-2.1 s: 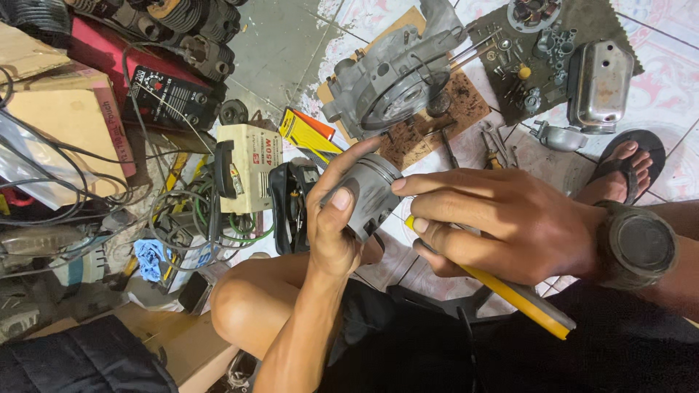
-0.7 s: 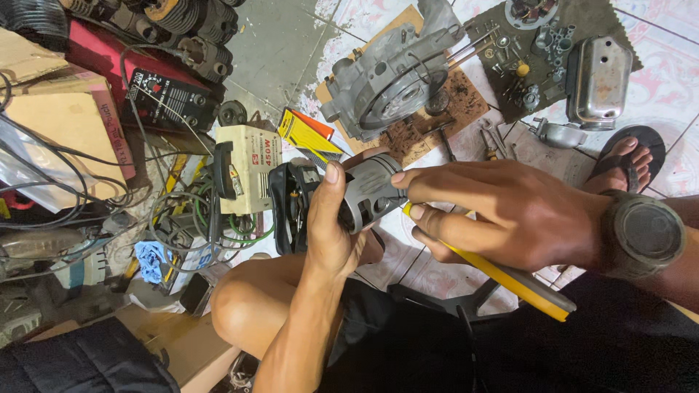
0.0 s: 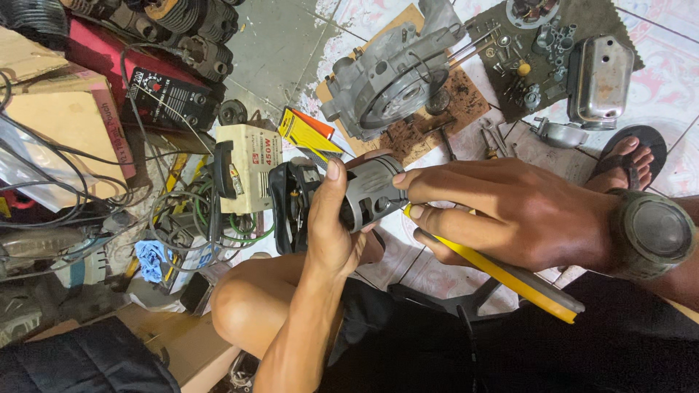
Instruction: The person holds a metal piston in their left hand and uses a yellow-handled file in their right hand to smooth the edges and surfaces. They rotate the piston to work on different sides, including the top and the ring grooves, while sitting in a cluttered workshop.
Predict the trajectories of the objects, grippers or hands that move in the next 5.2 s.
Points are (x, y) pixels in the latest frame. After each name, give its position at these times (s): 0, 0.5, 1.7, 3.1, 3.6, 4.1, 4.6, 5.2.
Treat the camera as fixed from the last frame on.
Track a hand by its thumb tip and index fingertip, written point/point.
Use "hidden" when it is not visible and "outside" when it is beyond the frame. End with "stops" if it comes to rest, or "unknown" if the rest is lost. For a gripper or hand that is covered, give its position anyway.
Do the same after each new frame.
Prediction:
yellow-and-grey-handled file tool: (494, 266) (495, 267) (495, 263) (497, 266) (498, 269) (514, 254) (542, 231) (546, 182)
left hand: (333, 166)/(383, 160) (333, 166)/(381, 162) (334, 165)/(383, 158) (335, 173)/(377, 150) (336, 178)/(375, 147) (328, 173)/(378, 149) (318, 162)/(394, 166) (359, 198)/(379, 162)
right hand: (428, 234)/(435, 212) (421, 247)/(430, 218) (424, 235)/(427, 209) (422, 255)/(424, 215) (418, 254)/(422, 221) (426, 232)/(428, 208) (427, 217)/(432, 177) (438, 204)/(413, 156)

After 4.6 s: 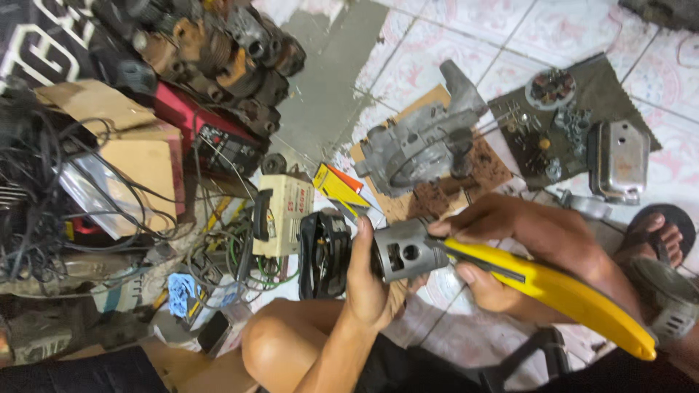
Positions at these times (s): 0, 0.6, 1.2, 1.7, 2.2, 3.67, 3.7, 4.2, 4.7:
yellow-and-grey-handled file tool: (548, 286) (550, 248) (541, 242) (530, 228) (526, 224) (522, 227) (522, 227) (522, 232) (526, 225)
left hand: (361, 218)/(425, 227) (397, 250)/(412, 221) (379, 232)/(408, 212) (384, 236)/(394, 212) (387, 242)/(393, 210) (381, 241)/(398, 226) (381, 241)/(397, 225) (375, 235)/(417, 243) (378, 237)/(419, 241)
right hand: (455, 269)/(460, 238) (465, 259)/(445, 220) (466, 258)/(447, 216) (458, 250)/(442, 215) (462, 254)/(440, 216) (462, 261)/(443, 230) (463, 262)/(444, 231) (460, 267)/(437, 235) (461, 260)/(443, 229)

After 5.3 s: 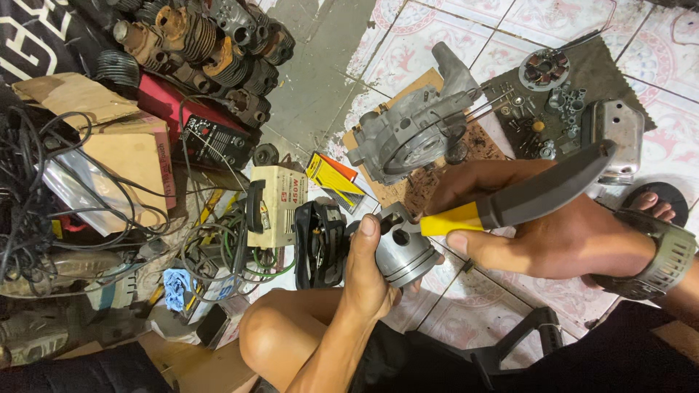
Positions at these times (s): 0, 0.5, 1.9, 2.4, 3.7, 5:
yellow-and-grey-handled file tool: (520, 203) (517, 185) (514, 177) (512, 178) (511, 177) (501, 177)
left hand: (370, 218)/(423, 227) (372, 220)/(422, 224) (367, 219)/(424, 239) (368, 217)/(425, 239) (365, 224)/(424, 231) (374, 219)/(439, 242)
right hand: (450, 244)/(433, 219) (451, 238)/(431, 207) (451, 235)/(437, 204) (450, 234)/(430, 208) stops

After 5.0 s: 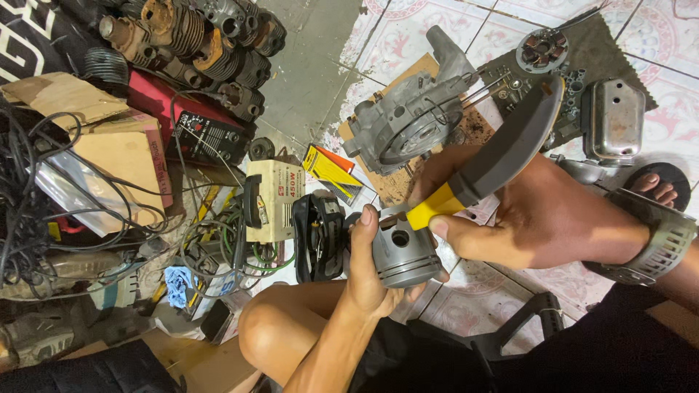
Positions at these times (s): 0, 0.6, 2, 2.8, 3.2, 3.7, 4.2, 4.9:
grey metal piston: (404, 248) (404, 249) (405, 253) (403, 216) (392, 208) (375, 212) (365, 216) (365, 218)
yellow-and-grey-handled file tool: (493, 164) (491, 163) (485, 163) (522, 144) (537, 188) (535, 198) (510, 242) (516, 257)
left hand: (366, 211)/(434, 233) (366, 212)/(436, 243) (370, 209)/(443, 227) (363, 222)/(392, 192) (421, 241)/(361, 176) (417, 236)/(350, 184) (409, 240)/(342, 187) (407, 235)/(344, 195)
right hand: (435, 227)/(417, 202) (440, 231)/(414, 207) (437, 229)/(416, 206) (442, 200)/(422, 168) (443, 207)/(411, 185) (452, 216)/(431, 189) (431, 252)/(408, 215) (462, 261)/(409, 227)

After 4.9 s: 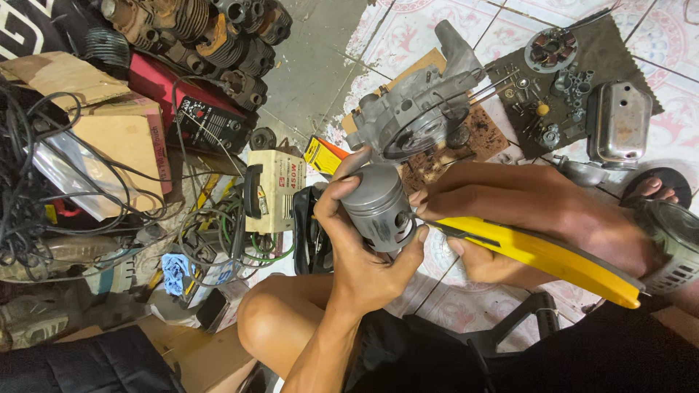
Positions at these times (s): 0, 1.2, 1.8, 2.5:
yellow-and-grey-handled file tool: (535, 252) (527, 259) (530, 266) (530, 264)
right hand: (479, 254)/(423, 219) (479, 281)/(421, 220) (468, 278)/(425, 223) (462, 265)/(424, 222)

